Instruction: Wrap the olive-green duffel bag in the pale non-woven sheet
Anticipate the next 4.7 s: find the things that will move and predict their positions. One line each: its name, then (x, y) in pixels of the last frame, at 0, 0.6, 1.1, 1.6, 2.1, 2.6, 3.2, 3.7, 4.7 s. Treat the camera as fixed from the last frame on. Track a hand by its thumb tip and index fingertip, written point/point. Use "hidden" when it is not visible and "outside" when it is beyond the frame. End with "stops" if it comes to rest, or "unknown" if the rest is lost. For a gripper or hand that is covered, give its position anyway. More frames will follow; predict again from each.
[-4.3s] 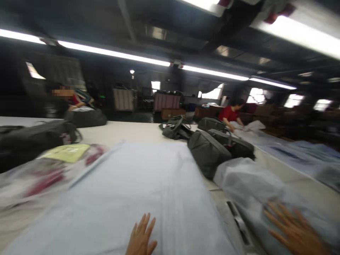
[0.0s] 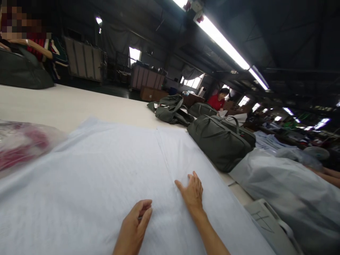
left hand: (150, 208)/(150, 204) (151, 209)/(153, 198) (150, 214)/(156, 196) (156, 218)/(161, 203) (157, 220)/(160, 208) (163, 223)/(167, 210) (155, 224)/(168, 214) (156, 229)/(165, 210) (162, 223)/(165, 209)
right hand: (178, 180)/(187, 175) (164, 213)/(158, 209) (160, 200)/(154, 194) (156, 190)/(153, 178) (171, 207)/(168, 192) (169, 240)/(166, 241) (184, 177)/(184, 171) (195, 182)/(194, 179) (156, 178)/(161, 166)

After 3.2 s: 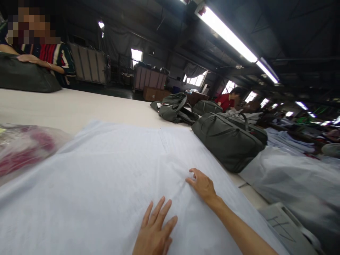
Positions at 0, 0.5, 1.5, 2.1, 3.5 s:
left hand: (162, 229)/(175, 219) (163, 234)/(172, 213) (169, 228)/(173, 213) (174, 237)/(172, 212) (167, 229)/(172, 210)
right hand: (191, 178)/(191, 172) (204, 184)/(203, 181) (161, 180)/(167, 167) (154, 162)/(159, 156) (154, 160)/(161, 152)

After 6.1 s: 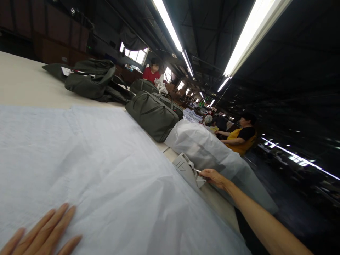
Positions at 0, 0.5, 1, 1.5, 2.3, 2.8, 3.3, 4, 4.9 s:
piece of clear tape: (197, 171) (203, 181) (173, 166) (36, 178) (22, 156) (6, 166) (8, 162) (17, 158) (16, 162)
right hand: (201, 173)/(201, 175) (207, 183)/(210, 186) (165, 167)/(168, 172) (45, 171)/(51, 173) (31, 154)/(32, 154) (20, 162)/(16, 163) (26, 166)/(11, 159) (35, 162)/(22, 154) (26, 165)/(21, 158)

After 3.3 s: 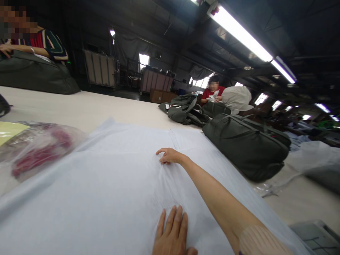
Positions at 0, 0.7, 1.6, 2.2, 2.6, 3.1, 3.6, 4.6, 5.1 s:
pale non-woven sheet: (146, 195) (146, 195) (146, 195) (146, 195) (146, 195) (146, 195) (146, 195) (146, 195) outside
piece of clear tape: (159, 158) (161, 157) (160, 158) (155, 152) hidden hidden hidden (158, 161) hidden
left hand: (194, 248)/(186, 215) (192, 246)/(186, 215) (193, 246)/(186, 214) (190, 245)/(187, 215) (189, 243)/(186, 212) (189, 243)/(185, 213) (187, 243)/(184, 212) (186, 236)/(182, 210) outside
right hand: (161, 162)/(156, 156) (164, 161)/(159, 154) (161, 162)/(158, 156) (154, 155)/(157, 147) (164, 162)/(163, 152) (164, 166)/(170, 156) (153, 165)/(156, 154) unknown

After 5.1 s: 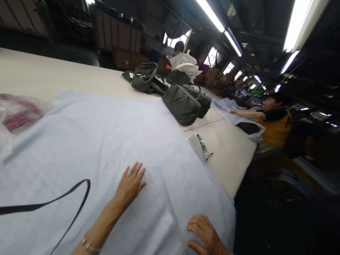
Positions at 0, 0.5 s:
pale non-woven sheet: (120, 177) (126, 197)
left hand: (142, 181)/(145, 170) outside/(165, 235)
right hand: (190, 246)/(187, 232) (199, 253)/(199, 253)

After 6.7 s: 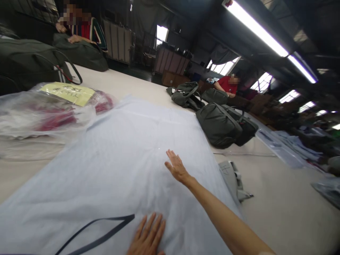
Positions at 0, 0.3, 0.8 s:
left hand: (161, 245)/(166, 226) (159, 241)/(167, 221) (160, 220)/(165, 201)
right hand: (165, 163)/(166, 152) (156, 181)/(159, 166) (158, 166)/(161, 154)

